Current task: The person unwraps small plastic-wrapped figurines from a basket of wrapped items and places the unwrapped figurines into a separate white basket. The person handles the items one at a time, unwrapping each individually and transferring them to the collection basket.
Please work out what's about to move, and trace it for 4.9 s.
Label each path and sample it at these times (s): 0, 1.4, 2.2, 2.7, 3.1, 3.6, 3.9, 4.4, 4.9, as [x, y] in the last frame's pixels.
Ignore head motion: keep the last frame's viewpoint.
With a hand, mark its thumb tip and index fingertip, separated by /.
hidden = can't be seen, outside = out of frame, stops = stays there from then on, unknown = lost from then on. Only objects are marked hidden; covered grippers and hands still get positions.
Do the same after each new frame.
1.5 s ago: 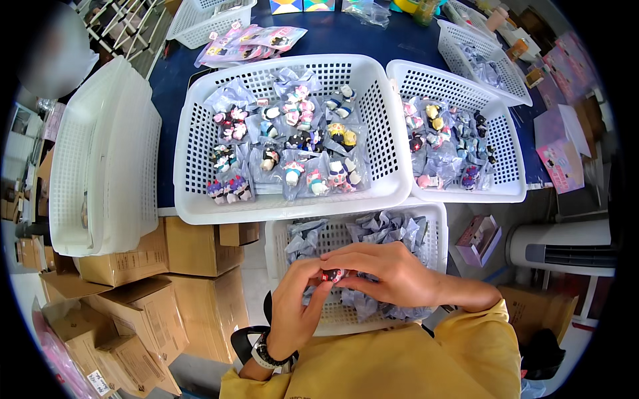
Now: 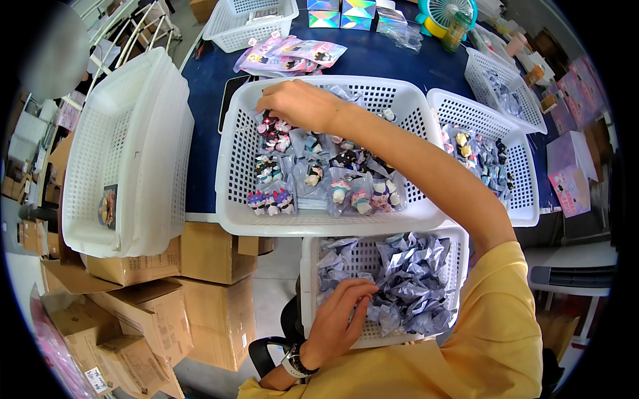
dark-haired cream figurine: hidden hidden [384, 279] [379, 282] [385, 285] [386, 291] [393, 285] [407, 271] [401, 268]
grey plastic wrapper: hidden [380, 276] [395, 280] [391, 284] [391, 285] [390, 290] [378, 289] [339, 306] [340, 298]
left hand: [363, 299]/[374, 287] [371, 277]/[373, 267] [381, 285]/[380, 263] [375, 292]/[376, 266] [372, 292]/[377, 273] [371, 295]/[373, 285] [374, 292]/[374, 280] [331, 316]/[322, 312] [328, 320]/[318, 297]
right hand: [274, 116]/[263, 111] [388, 265]/[379, 257] [406, 285]/[400, 274] [402, 291]/[396, 278] [412, 289]/[405, 276] [406, 293]/[398, 282] [404, 296]/[402, 276] [408, 287]/[407, 259] [402, 279]/[397, 258]

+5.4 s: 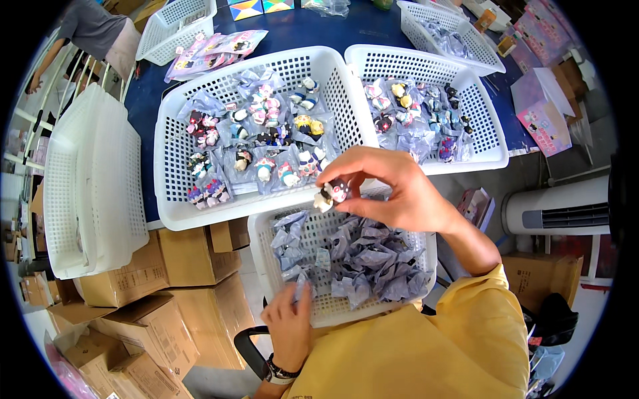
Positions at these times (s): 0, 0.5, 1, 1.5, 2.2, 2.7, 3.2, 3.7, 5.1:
dark-haired cream figurine: [332, 195] [319, 153] [294, 135] [310, 108] [280, 123] [247, 127] [236, 145] [230, 158] [229, 158]
left hand: [304, 308]/[305, 286] [319, 312]/[323, 296] [329, 314]/[337, 295] [333, 294]/[341, 276] [323, 288]/[337, 272] [319, 288]/[335, 271] [317, 290]/[334, 270] [315, 290]/[333, 270] [332, 277]/[330, 255]
right hand: [342, 205]/[321, 181] [332, 166]/[314, 137] [308, 147]/[284, 125] [323, 113]/[304, 95] [294, 130]/[272, 113] [260, 133]/[243, 120] [247, 147]/[233, 140] [236, 162]/[221, 158] [350, 273]/[335, 260]

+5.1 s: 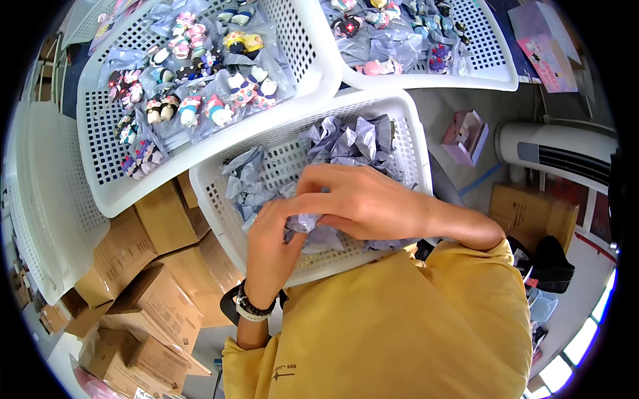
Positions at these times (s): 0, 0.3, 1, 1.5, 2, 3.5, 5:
pink and teal figurine: hidden [327, 212] [308, 234] [319, 214] [318, 193] [305, 177] [157, 30]
grey plastic wrapper: [302, 221] [305, 225] [298, 236] [309, 247] [282, 238] hidden hidden
left hand: [306, 226]/[298, 200] [308, 231]/[299, 207] [300, 236]/[298, 226] [312, 248]/[300, 242] [280, 255]/[261, 265] [309, 218]/[299, 198] [314, 227]/[308, 208]
right hand: [323, 224]/[298, 212] [331, 225]/[314, 214] [326, 241]/[309, 223] [325, 229]/[310, 200] [318, 212]/[310, 183] [324, 190]/[291, 164] [166, 31]/[146, 25]

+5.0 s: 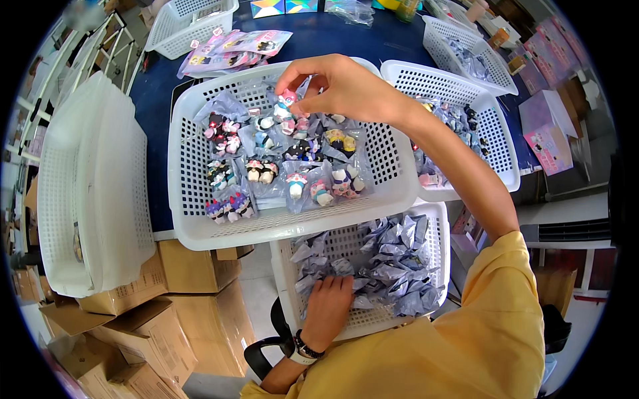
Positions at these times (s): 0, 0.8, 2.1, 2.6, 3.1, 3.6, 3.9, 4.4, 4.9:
pink and teal figurine: [286, 103] [305, 105] [324, 135] [311, 198] stops
grey plastic wrapper: hidden hidden hidden hidden hidden [334, 288] [293, 286] [298, 284] [329, 273]
left hand: [350, 297]/[349, 280] [352, 295]/[349, 280] [350, 294]/[349, 279] [350, 293]/[349, 279] [350, 294]/[348, 279] [335, 295]/[330, 276] [296, 291]/[279, 274] [302, 289]/[286, 272] [331, 281]/[319, 261]
right hand: [294, 109]/[277, 93] [314, 108]/[303, 95] [334, 143]/[323, 129] [320, 205]/[310, 194] [312, 197]/[307, 184] [381, 273]/[379, 259] [369, 297]/[363, 291] [361, 314]/[350, 306] [428, 255]/[422, 238]

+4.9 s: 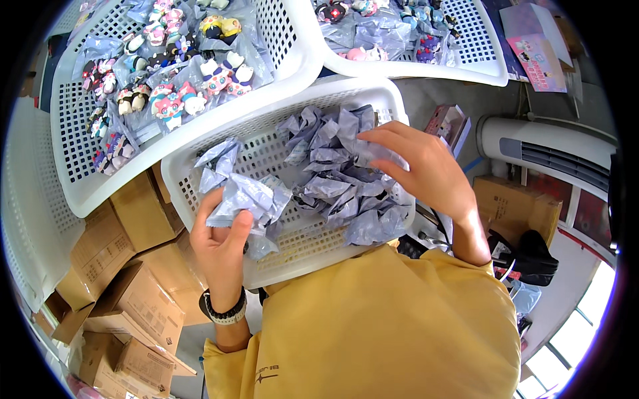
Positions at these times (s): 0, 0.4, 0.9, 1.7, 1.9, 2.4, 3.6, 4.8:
pink and teal figurine: hidden hidden hidden [310, 196] [321, 185] [334, 171] [319, 192] [272, 128]
grey plastic wrapper: [243, 200] [280, 188] [272, 193] [281, 194] [278, 191] [274, 205] [253, 217] hidden
left hand: [245, 212]/[229, 187] [270, 199]/[270, 179] [278, 206]/[273, 171] [285, 205]/[271, 188] [289, 202]/[272, 187] [285, 215]/[261, 190] [255, 241]/[258, 214] [258, 241]/[250, 218]
right hand: [380, 163]/[368, 139] [316, 219]/[296, 169] [320, 214]/[314, 190] [320, 212]/[316, 181] [324, 199]/[322, 174] [335, 186]/[345, 153] [328, 204]/[322, 171] [297, 145]/[261, 106]

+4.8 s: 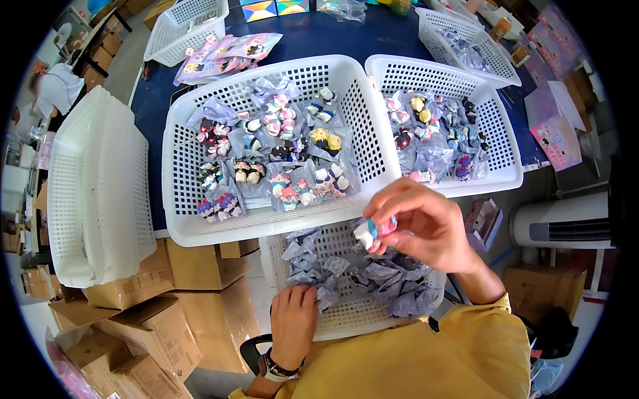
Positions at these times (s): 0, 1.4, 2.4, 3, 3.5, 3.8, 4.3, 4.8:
pink and teal figurine: [374, 230] [294, 173] stops
blue and white figurine: hidden hidden hidden hidden [361, 291] [367, 296] [370, 267] [366, 257]
grey plastic wrapper: hidden hidden hidden [361, 286] [349, 293] [339, 300] [345, 291] [323, 278]
left hand: [316, 306]/[314, 287] [315, 302]/[322, 286] [328, 308]/[341, 295] [366, 298]/[358, 273] [353, 300]/[347, 283] [341, 300]/[350, 287] [343, 288]/[335, 274] [319, 277]/[305, 253]
right hand: [384, 241]/[375, 220] [309, 173]/[304, 161] [387, 278]/[387, 273] [380, 291]/[374, 273] [377, 293]/[368, 278] [376, 304]/[367, 286] [374, 278]/[376, 255] [370, 270]/[370, 246]

